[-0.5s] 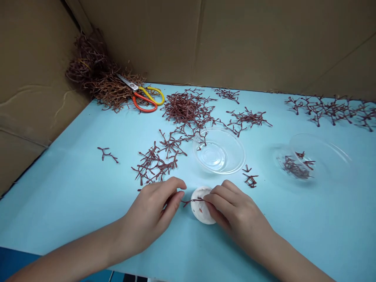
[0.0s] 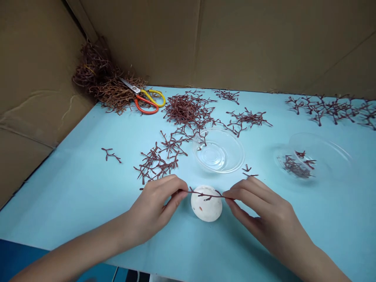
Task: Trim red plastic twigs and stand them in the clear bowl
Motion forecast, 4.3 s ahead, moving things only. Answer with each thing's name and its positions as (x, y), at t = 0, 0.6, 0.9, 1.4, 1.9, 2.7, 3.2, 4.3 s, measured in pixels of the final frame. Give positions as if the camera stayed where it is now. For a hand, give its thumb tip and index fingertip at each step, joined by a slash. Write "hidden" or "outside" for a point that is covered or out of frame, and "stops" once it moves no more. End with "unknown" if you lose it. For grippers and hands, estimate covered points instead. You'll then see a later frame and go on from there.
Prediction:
red plastic twig: (206, 195) (207, 200) (204, 200) (209, 196) (214, 198) (207, 197) (211, 164) (212, 140)
left hand: (183, 190)/(186, 195) (186, 197)/(189, 205) (186, 198)/(189, 206) (185, 192)/(190, 195) (190, 192)/(195, 197) (185, 194)/(195, 190) (180, 160)/(182, 168) (201, 135)/(201, 141)
right hand: (227, 198)/(222, 202) (227, 200)/(221, 208) (222, 202)/(217, 209) (235, 199)/(229, 205) (239, 200)/(235, 210) (229, 198)/(224, 208) (250, 192)/(241, 174) (253, 204)/(236, 198)

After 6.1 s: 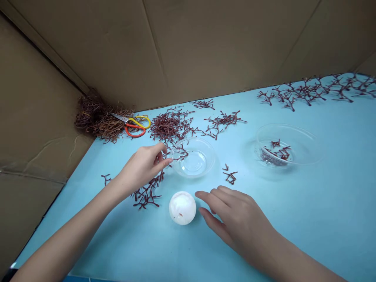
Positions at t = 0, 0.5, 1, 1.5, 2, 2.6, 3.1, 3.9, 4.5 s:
red plastic twig: (176, 153) (177, 155) (176, 151) (176, 151) (181, 151) (185, 154) (190, 155) (193, 160) (193, 163)
clear plastic bowl: (193, 159) (193, 159) (193, 159) (193, 159) (192, 160) (195, 163) (196, 169) (199, 177) (199, 177)
red plastic twig: (175, 151) (175, 151) (175, 151) (175, 151) (175, 151) (175, 151) (175, 151) (175, 151) (200, 166)
left hand: (171, 158)/(166, 158) (170, 153)/(169, 159) (168, 147)/(165, 151) (169, 146)/(169, 146) (174, 148)/(174, 148) (177, 154)/(177, 152) (176, 148)/(178, 153) (183, 148)/(185, 153) (186, 150)/(187, 154)
right hand: (204, 202)/(198, 201) (204, 204)/(199, 206) (205, 205)/(200, 207) (205, 204)/(199, 203) (211, 169)/(209, 171) (209, 174)/(208, 178) (208, 184)/(207, 190) (196, 153)/(195, 154) (188, 154)/(189, 158)

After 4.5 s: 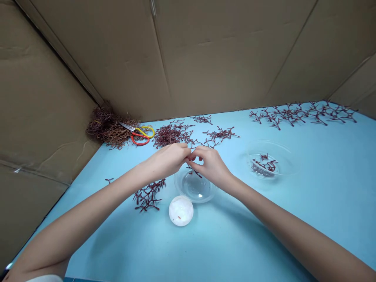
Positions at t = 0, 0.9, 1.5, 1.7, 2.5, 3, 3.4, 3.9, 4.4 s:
red plastic twig: (197, 172) (196, 167) stops
left hand: (186, 158)/(187, 162) (182, 166)/(182, 174) (181, 159)/(183, 165) (183, 159)/(184, 164) (185, 158)/(187, 152) (175, 157)/(176, 148) (147, 175)/(147, 178) (152, 193)/(151, 194) (157, 192)/(157, 191)
right hand: (188, 161)/(189, 164) (197, 158)/(196, 160) (197, 158)/(195, 159) (196, 157)/(194, 159) (195, 156)/(193, 158) (198, 152)/(195, 155) (206, 156)/(208, 160) (227, 174)/(236, 187) (227, 178)/(230, 187)

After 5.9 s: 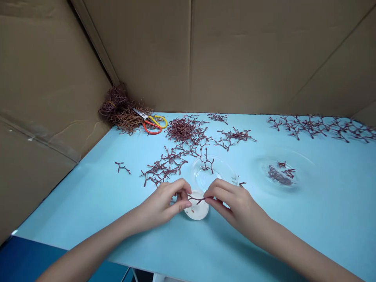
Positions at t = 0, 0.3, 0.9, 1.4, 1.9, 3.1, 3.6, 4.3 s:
red plastic twig: (198, 200) (191, 200) (190, 202) (193, 195) (196, 203) (192, 202) (198, 201) (194, 206)
left hand: (190, 199)/(189, 199) (181, 197)/(180, 202) (182, 201)/(183, 209) (181, 192)/(184, 198) (183, 197)/(186, 203) (183, 197)/(183, 206) (182, 194)/(185, 201) (182, 199)/(181, 208)
right hand: (209, 195)/(206, 204) (212, 202)/(207, 213) (213, 209)/(202, 218) (209, 198)/(209, 205) (210, 207)/(208, 217) (202, 199)/(204, 213) (210, 197)/(213, 208) (211, 196)/(208, 210)

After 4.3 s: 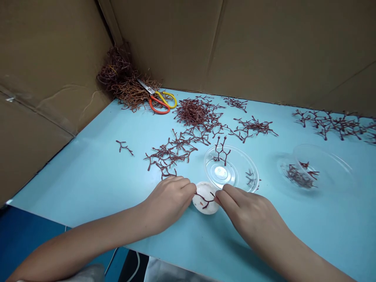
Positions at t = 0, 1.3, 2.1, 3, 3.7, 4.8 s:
red plastic twig: (206, 201) (208, 199) (207, 197) (209, 198) (207, 194) (215, 195)
left hand: (192, 191)/(189, 200) (192, 188)/(192, 197) (192, 187)/(192, 193) (189, 190)/(191, 197) (188, 185)/(190, 190) (194, 181)/(194, 187)
right hand: (232, 195)/(223, 208) (234, 211)/(223, 206) (230, 210)/(219, 205) (228, 204)/(222, 209) (228, 202)/(221, 208) (238, 203)/(229, 209)

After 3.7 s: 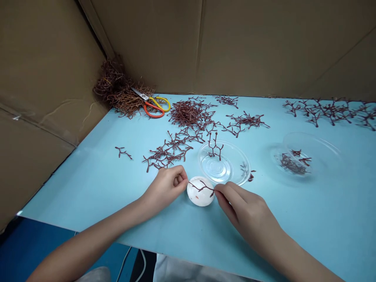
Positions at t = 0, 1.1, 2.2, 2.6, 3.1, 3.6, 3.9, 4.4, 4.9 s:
red plastic twig: (202, 187) (206, 187) (200, 183) (202, 187) (201, 191) (203, 187) (212, 171) (204, 151) (205, 147)
left hand: (184, 181)/(186, 185) (189, 177)/(190, 183) (185, 173)/(186, 177) (188, 174)/(188, 179) (189, 180)/(186, 188) (187, 175)/(186, 182) (191, 155)/(192, 163) (199, 139)/(197, 146) (206, 135)/(207, 132)
right hand: (221, 192)/(216, 200) (229, 192)/(222, 199) (221, 191)/(214, 199) (226, 192)/(218, 200) (215, 187)/(209, 192) (223, 187)/(216, 190) (239, 190)/(230, 182) (267, 203)/(257, 192) (271, 208)/(258, 202)

